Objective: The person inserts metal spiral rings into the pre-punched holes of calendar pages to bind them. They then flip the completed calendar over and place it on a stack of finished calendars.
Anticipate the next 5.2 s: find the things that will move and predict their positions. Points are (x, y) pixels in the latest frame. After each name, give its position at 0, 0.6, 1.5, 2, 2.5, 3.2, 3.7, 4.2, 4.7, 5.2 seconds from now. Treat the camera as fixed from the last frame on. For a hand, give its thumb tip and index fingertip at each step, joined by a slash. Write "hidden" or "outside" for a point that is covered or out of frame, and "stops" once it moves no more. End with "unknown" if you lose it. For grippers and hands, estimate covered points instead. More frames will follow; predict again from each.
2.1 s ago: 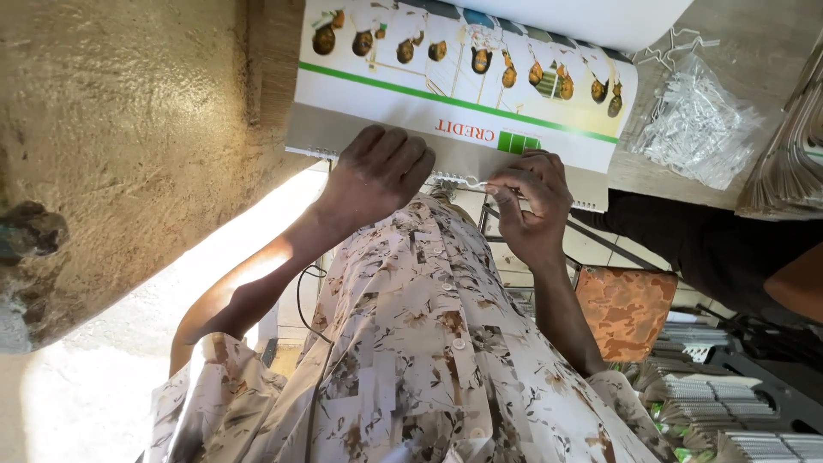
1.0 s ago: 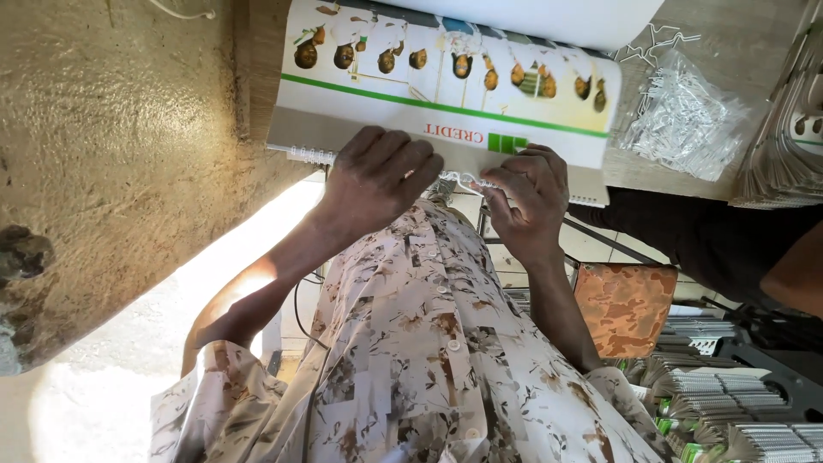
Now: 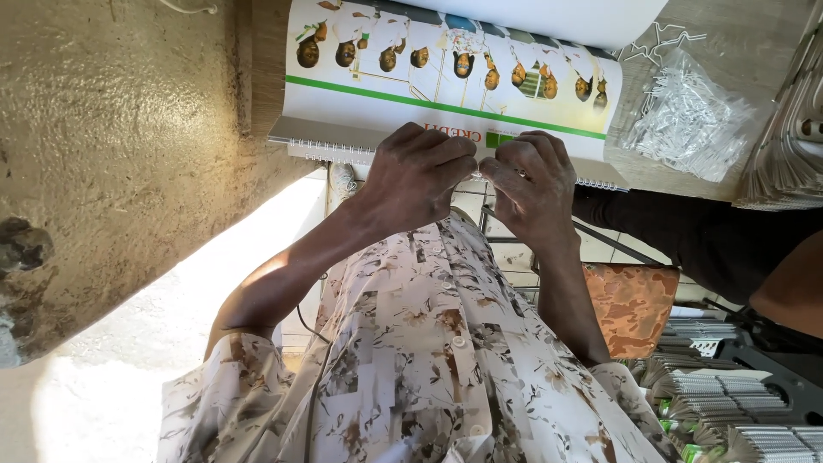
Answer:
spiral-bound CREDIT calendar: (447, 98) (446, 102) outside (498, 7) stops
spiral-bound CREDIT calendar: hidden hidden (534, 89) (447, 98) (447, 99) (445, 100) (439, 98) (435, 98) (449, 98) (446, 102)
white wire hanger hook: hidden hidden hidden hidden (517, 154) (480, 181) (451, 174) (438, 168) (474, 172) (472, 178)
left hand: (455, 162)/(470, 169) (479, 158)/(467, 171) outside (412, 158)/(445, 145) (419, 168)/(429, 168) (421, 160)/(424, 170) (408, 150)/(414, 156) (422, 149)/(417, 159) (463, 172)/(461, 180) (456, 164)/(464, 171)
right hand: (499, 163)/(481, 171) (491, 165)/(485, 172) (691, 9)/(687, 7) outside/(730, 2) (536, 155)/(536, 156) (495, 186)/(495, 188) (466, 178)/(466, 181) (448, 170)/(449, 173) (485, 164)/(480, 172) (481, 166)/(477, 176)

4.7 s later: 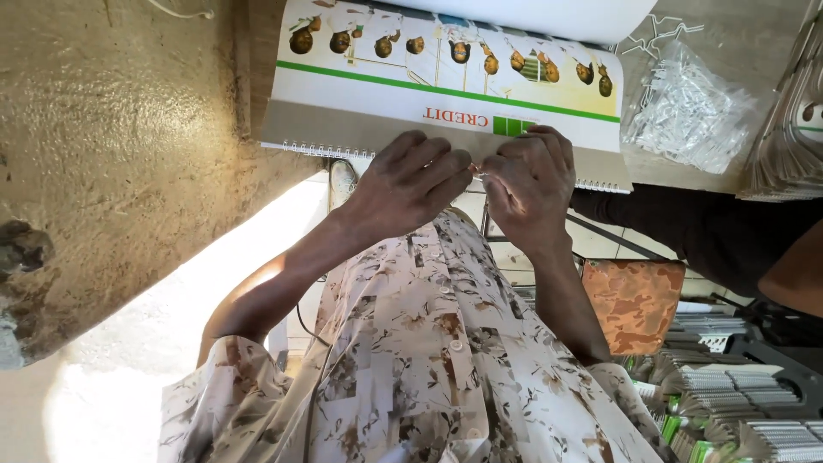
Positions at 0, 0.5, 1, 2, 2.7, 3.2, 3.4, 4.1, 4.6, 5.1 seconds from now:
spiral-bound CREDIT calendar: (447, 95) (444, 100) (442, 102) (445, 105) (446, 95) outside (479, 6) stops
spiral-bound CREDIT calendar: hidden hidden hidden hidden hidden (506, 107) (506, 107) (459, 106) (447, 110) (435, 109)
white wire hanger hook: hidden hidden hidden hidden hidden hidden hidden hidden (531, 123) (484, 178)
left hand: (463, 168)/(462, 177) (456, 161)/(465, 168) (446, 161)/(459, 168) (463, 167)/(462, 170) (477, 165)/(475, 166) outside (485, 122)/(505, 94) (420, 153)/(438, 148) (416, 176)/(426, 161) (401, 140)/(431, 131)
right hand: (485, 160)/(480, 169) (481, 162)/(477, 173) (482, 160)/(477, 169) (479, 168)/(485, 169) (503, 162)/(503, 165) (683, 18)/(684, 1) (660, 25)/(655, 24) (679, 3)/(679, 15) (553, 119)/(545, 122) (503, 181)/(505, 182)

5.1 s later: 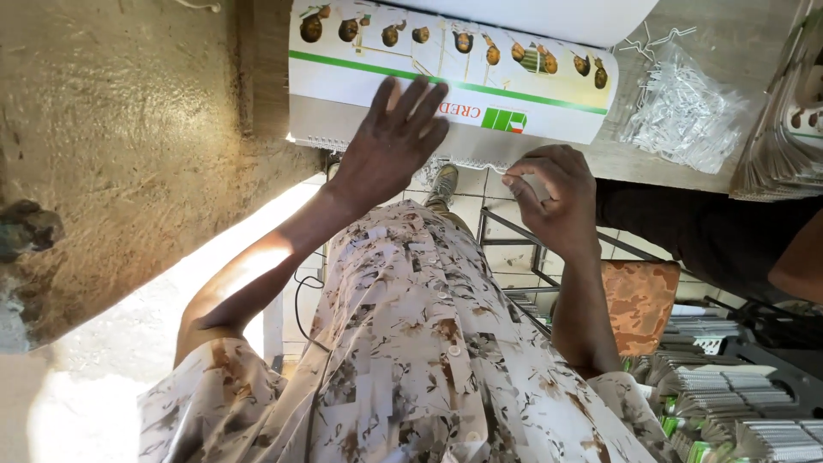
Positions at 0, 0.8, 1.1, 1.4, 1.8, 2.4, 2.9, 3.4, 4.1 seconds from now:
spiral-bound CREDIT calendar: (450, 90) (454, 72) (442, 71) (443, 63) (446, 63) (445, 56) (439, 55) (447, 52) (446, 63)
white wire hanger hook: (491, 167) (468, 157) (455, 153) (457, 152) (486, 145) (491, 137) stops
left hand: (408, 131)/(438, 122) (435, 139)/(434, 150) (418, 129)/(419, 139) (438, 131)/(436, 138) (472, 137)/(469, 149) (466, 121)/(480, 124) (465, 121)/(474, 131) (468, 111)/(473, 125) (470, 120)/(475, 133)
right hand: (510, 170)/(512, 171) (488, 165)/(489, 168) (472, 157)/(471, 161) (471, 155)/(491, 146) (491, 140)/(491, 142) (492, 136)/(494, 135) (491, 132)/(493, 136) (487, 130)/(491, 135) (498, 132)/(490, 138)

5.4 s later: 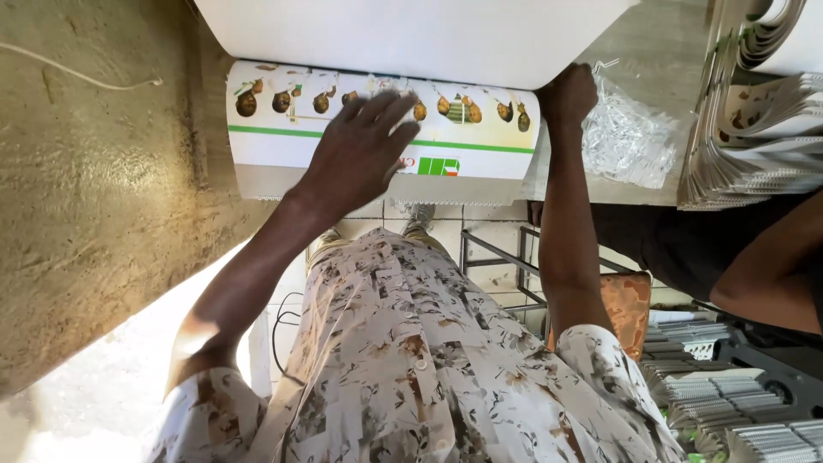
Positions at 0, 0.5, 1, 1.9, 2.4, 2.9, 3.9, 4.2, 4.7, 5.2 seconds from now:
spiral-bound CREDIT calendar: (386, 136) (386, 136) (382, 132) (380, 135) (369, 129) (371, 134) (380, 127) (374, 116) (374, 109) (369, 109)
white wire hanger hook: hidden hidden (591, 131) (426, 197) (400, 193) (395, 191) (417, 187) (417, 187) (416, 173) (419, 177)
left hand: (400, 161)/(408, 130) (391, 167)/(411, 96) (366, 182)/(379, 178) (367, 181)/(367, 194) (341, 172)/(345, 181) (346, 169)/(348, 182) (400, 184)/(400, 192) (394, 170)/(400, 181) (394, 161)/(396, 167) (399, 157)/(402, 165)
right hand: (544, 78)/(553, 90) (593, 112)/(580, 112) (583, 116)/(576, 114) (449, 202)/(447, 207) (421, 197)/(417, 200) (410, 195)/(410, 198) (417, 186)/(426, 180) (418, 180)/(422, 181) (420, 166)/(420, 166) (418, 165)/(421, 168)

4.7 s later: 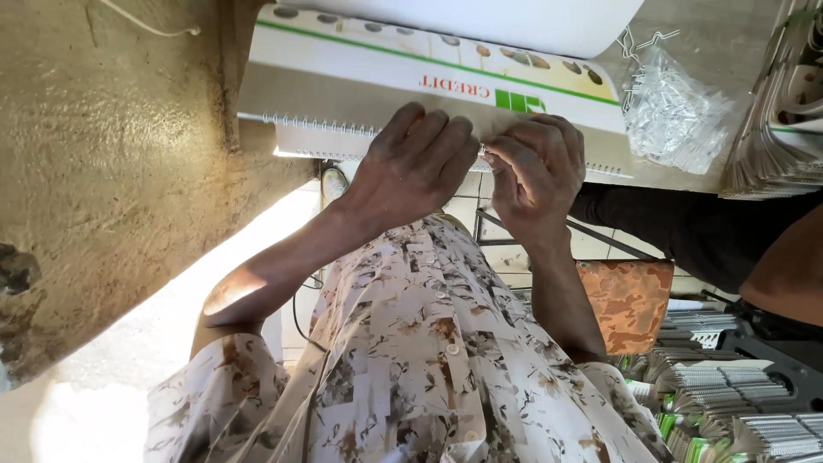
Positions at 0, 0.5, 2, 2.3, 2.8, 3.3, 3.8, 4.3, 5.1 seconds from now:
spiral-bound CREDIT calendar: (435, 77) (430, 76) (440, 90) (444, 89) (439, 87) (430, 95) (456, 4) stops
spiral-bound CREDIT calendar: hidden hidden hidden hidden hidden hidden (445, 98) (434, 93) (429, 86)
white wire hanger hook: (482, 149) (484, 154) (485, 165) (482, 159) (477, 148) (463, 151) hidden hidden hidden
white wire hanger hook: hidden hidden hidden hidden hidden hidden hidden outside (481, 155)
left hand: (461, 136)/(460, 142) (468, 132)/(468, 140) (467, 160)/(474, 158) (488, 153)/(499, 159) (453, 140)/(481, 136) (433, 134)/(435, 147) (462, 121)/(491, 117) (408, 147)/(427, 139) (426, 147)/(425, 147)
right hand: (486, 142)/(486, 142) (483, 141)/(484, 145) (481, 155)/(496, 164) (491, 144)/(498, 165) (490, 152)/(503, 162) (629, 98)/(648, 115) (613, 27)/(612, 34) (694, 14)/(688, 20) (511, 161)/(502, 161)

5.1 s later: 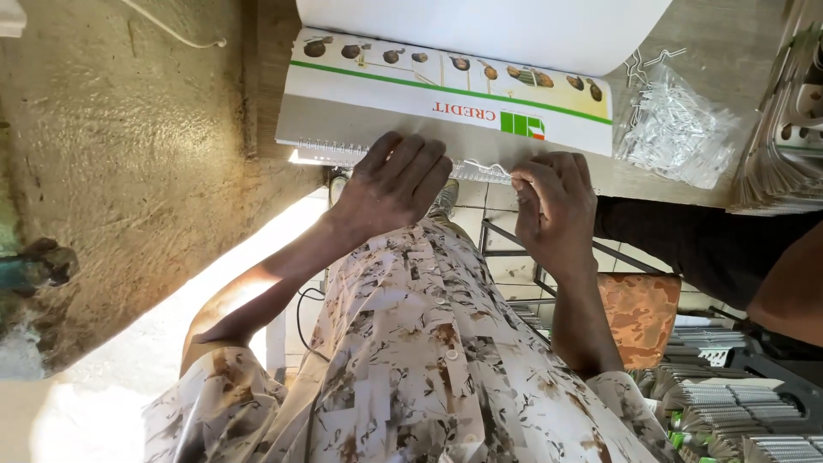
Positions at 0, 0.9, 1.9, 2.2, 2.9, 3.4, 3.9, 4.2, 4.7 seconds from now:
spiral-bound CREDIT calendar: (446, 103) (449, 106) (450, 100) (448, 97) (445, 97) (445, 86) (448, 93) (453, 94) (458, 91)
white wire hanger hook: (494, 168) (447, 164) (491, 158) (494, 160) (493, 160) (489, 157) (494, 155) (490, 154) (481, 139)
left hand: (442, 161)/(441, 160) (421, 147)/(419, 159) (473, 141)/(476, 144) (472, 140)/(477, 145) (471, 138)/(476, 145) (489, 142)/(476, 144) (482, 126)/(476, 147) (499, 159)/(496, 141) (459, 146)/(456, 144)
right hand: (523, 174)/(515, 174) (473, 166)/(462, 175) (501, 146)/(498, 156) (497, 147)/(495, 156) (493, 150)/(499, 159) (488, 143)/(495, 161) (496, 147)/(504, 157) (495, 148)/(498, 155) (498, 138)/(510, 145)

